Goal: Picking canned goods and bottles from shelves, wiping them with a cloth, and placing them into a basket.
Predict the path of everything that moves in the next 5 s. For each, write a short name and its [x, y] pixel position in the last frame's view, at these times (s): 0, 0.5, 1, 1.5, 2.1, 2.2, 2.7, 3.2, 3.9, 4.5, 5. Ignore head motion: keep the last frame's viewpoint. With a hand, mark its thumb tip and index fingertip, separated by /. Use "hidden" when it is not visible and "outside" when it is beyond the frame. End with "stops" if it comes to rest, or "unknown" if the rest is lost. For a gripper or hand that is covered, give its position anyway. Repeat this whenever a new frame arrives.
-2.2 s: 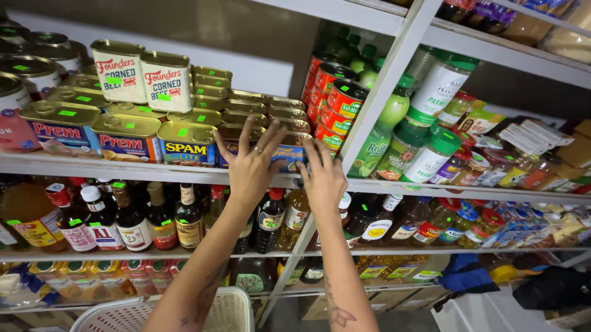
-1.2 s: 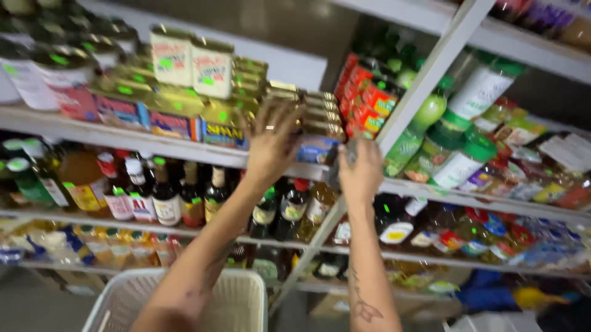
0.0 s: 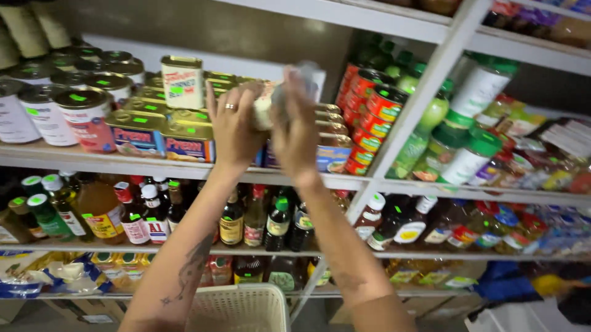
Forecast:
white Founders corned beef can: [265, 103] [301, 100] [324, 99] [314, 98] [311, 103] [311, 103] [311, 103] [311, 103] [309, 103] [318, 104] [321, 103]
white Founders corned beef can: [183, 83] [183, 83] [183, 83] [183, 83] [186, 88] [182, 90] [187, 79] [243, 94] [277, 97] [285, 100] [289, 98]
grey wiping cloth: [300, 88] [356, 122] [348, 115] [336, 119] [244, 85] [217, 92] [204, 66] [271, 111] [324, 85] [332, 95] [330, 95]
left hand: [268, 121]/[261, 93] [323, 107]/[294, 79] [329, 114]/[315, 87] [318, 110]/[306, 87] [194, 72]/[150, 41] [194, 80]/[161, 54] [212, 104]/[193, 61] [263, 100]/[234, 69] [283, 97]/[270, 76] [295, 99]/[279, 81] [298, 102]/[282, 78]
right hand: [279, 103]/[283, 73] [340, 113]/[352, 77] [337, 103]/[347, 78] [327, 106]/[333, 83] [230, 52]/[246, 53] [215, 58]/[222, 61] [206, 72]/[196, 56] [245, 123]/[281, 68] [317, 99]/[316, 69] [341, 102]/[332, 83] [340, 101]/[334, 82]

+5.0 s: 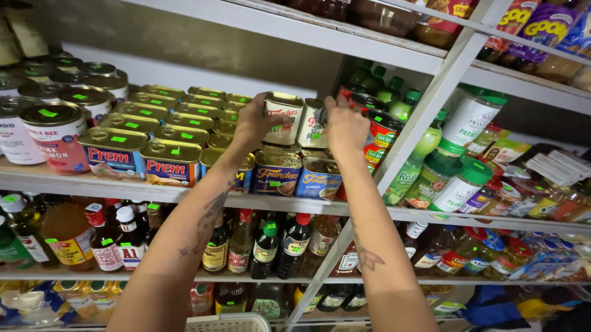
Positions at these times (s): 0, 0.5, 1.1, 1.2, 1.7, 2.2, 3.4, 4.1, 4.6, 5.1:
grey wiping cloth: [324, 117] [323, 119] [319, 120] [319, 120] [311, 175] outside outside [293, 331] [298, 331] outside
white plastic basket: [226, 325] [226, 325] [226, 325] [226, 325] [226, 325] outside outside outside outside outside
left hand: [290, 123]/[274, 98] [291, 132]/[272, 99] [291, 128]/[275, 95] [291, 127]/[275, 94] [288, 164]/[278, 128] outside outside outside outside outside
right hand: [334, 124]/[328, 104] [327, 131]/[326, 107] [324, 131]/[329, 103] [325, 132]/[329, 103] [306, 184]/[318, 168] outside outside outside/[297, 319] outside/[301, 315] outside

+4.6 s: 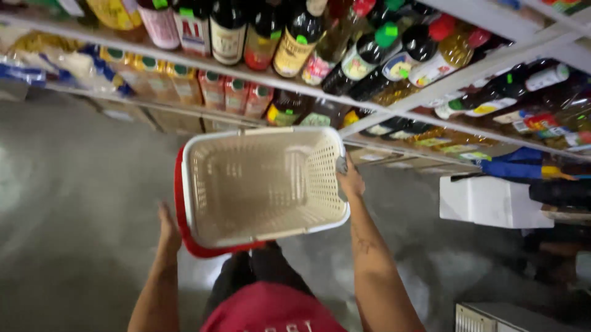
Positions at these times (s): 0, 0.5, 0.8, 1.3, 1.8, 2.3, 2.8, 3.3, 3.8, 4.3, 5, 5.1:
grey wiping cloth: [342, 166] [367, 188] [372, 189] [435, 98] [427, 60] [426, 122] [507, 178] [389, 171] [288, 207] [308, 182] [341, 143] [349, 129]
white plastic basket: [265, 187] [290, 190] [293, 193] [303, 194] stops
red plastic stool: [185, 231] [208, 209] [222, 206] stops
dark sauce bottle with red cap: [399, 66] [399, 66] [399, 66] [399, 66] [392, 73] [398, 113] [429, 152] [346, 168] [280, 190] [257, 200] [249, 206] [249, 206]
left hand: [171, 198]/[164, 199] [204, 195]/[203, 183] [207, 172]/[199, 170] [306, 126]/[317, 105] [399, 99]/[421, 57] [402, 126]/[419, 75] [445, 190]/[454, 118] [368, 185]/[348, 143] [280, 202]/[277, 175] [258, 189]/[261, 191] [352, 142]/[338, 137] [388, 108]/[377, 89]
right hand: [338, 171]/[348, 153] [358, 195]/[376, 179] [367, 196]/[378, 188] [431, 106]/[449, 75] [419, 71]/[438, 41] [419, 119]/[445, 90] [483, 162]/[517, 134] [372, 158]/[383, 123] [283, 200]/[287, 185] [261, 193]/[257, 198] [343, 131]/[343, 127] [386, 83]/[392, 76]

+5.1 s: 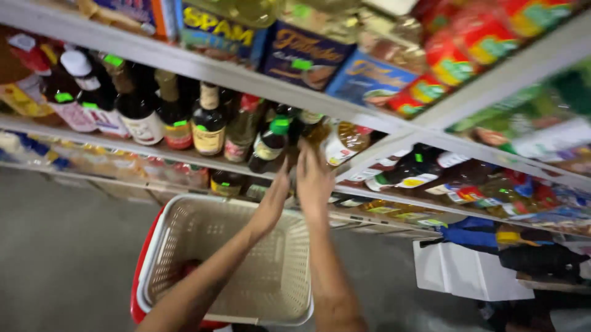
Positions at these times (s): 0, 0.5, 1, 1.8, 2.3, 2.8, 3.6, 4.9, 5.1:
grey wiping cloth: [274, 193] [311, 124] [312, 174] [313, 240] [328, 278] [266, 237] [233, 278] [286, 175] hidden
dark sauce bottle with red cap: [309, 122] [313, 131] [307, 150] [309, 192] [284, 247] [265, 251] [229, 256] hidden hidden
left hand: [287, 179]/[286, 160] [312, 112]/[318, 115] [289, 153]/[306, 160] [298, 212]/[301, 200] [293, 278]/[289, 226] [269, 237]/[266, 236] [218, 276]/[222, 243] [296, 205]/[295, 189] [300, 202]/[297, 193]
right hand: [298, 154]/[304, 147] [317, 109]/[332, 103] [308, 165]/[320, 154] [308, 225]/[320, 218] [314, 243]/[324, 228] [276, 227]/[286, 202] [229, 266]/[233, 251] [291, 180]/[290, 173] [282, 175]/[284, 177]

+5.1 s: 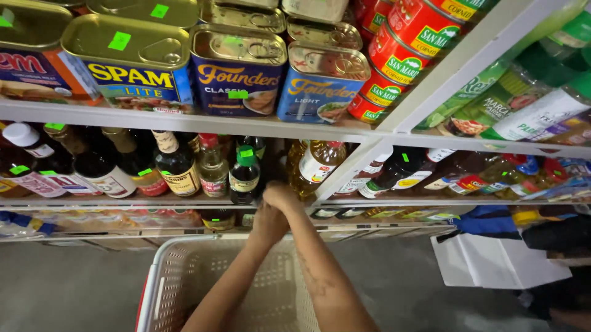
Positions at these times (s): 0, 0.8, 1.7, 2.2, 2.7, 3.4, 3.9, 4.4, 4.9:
grey wiping cloth: hidden hidden hidden [265, 190] [234, 275] [311, 160] [310, 241] [261, 315] outside
golden liquid bottle with red cap: [316, 167] [316, 167] [316, 167] [316, 167] [316, 167] [319, 144] [284, 195] [249, 289] [242, 303]
left hand: [289, 219]/[284, 210] [287, 200]/[283, 196] [278, 212]/[275, 199] [264, 222]/[263, 214] [233, 285]/[230, 280] [308, 171]/[297, 132] [299, 206]/[293, 175] [251, 310]/[255, 276] outside/[242, 329]
right hand: [266, 194]/[270, 195] [270, 165]/[272, 163] [274, 183]/[276, 181] [272, 188]/[275, 178] [237, 266]/[237, 261] [317, 130]/[349, 119] [294, 216]/[307, 209] [263, 295]/[266, 278] [252, 311]/[251, 307]

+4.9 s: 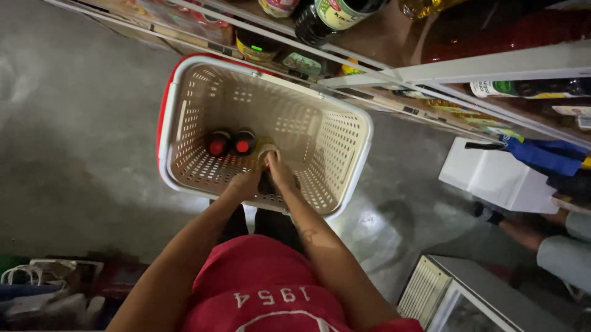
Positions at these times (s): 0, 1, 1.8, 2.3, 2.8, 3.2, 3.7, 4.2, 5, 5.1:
grey wiping cloth: [266, 180] outside [396, 140] [297, 170] [291, 172] hidden hidden hidden [288, 125] [267, 115]
golden liquid bottle with red cap: [268, 154] [391, 136] [391, 136] [391, 136] [391, 136] [391, 136] hidden hidden hidden hidden
golden liquid bottle with red cap: [427, 6] outside [463, 57] [306, 143] [294, 144] [306, 139] [333, 126] [333, 126] hidden hidden
golden liquid bottle with red cap: hidden hidden hidden hidden hidden hidden hidden outside [281, 78] [262, 84]
left hand: [253, 184]/[256, 174] outside [406, 111]/[411, 66] [302, 135]/[301, 145] [283, 173]/[293, 143] [368, 52]/[374, 40] outside outside [286, 85]/[281, 108] [266, 99]/[272, 93]
right hand: [270, 163]/[269, 159] outside [404, 116]/[460, 103] [306, 157]/[315, 141] [297, 160]/[299, 167] [376, 52]/[392, 14] outside outside [282, 90]/[295, 74] [262, 88]/[269, 74]

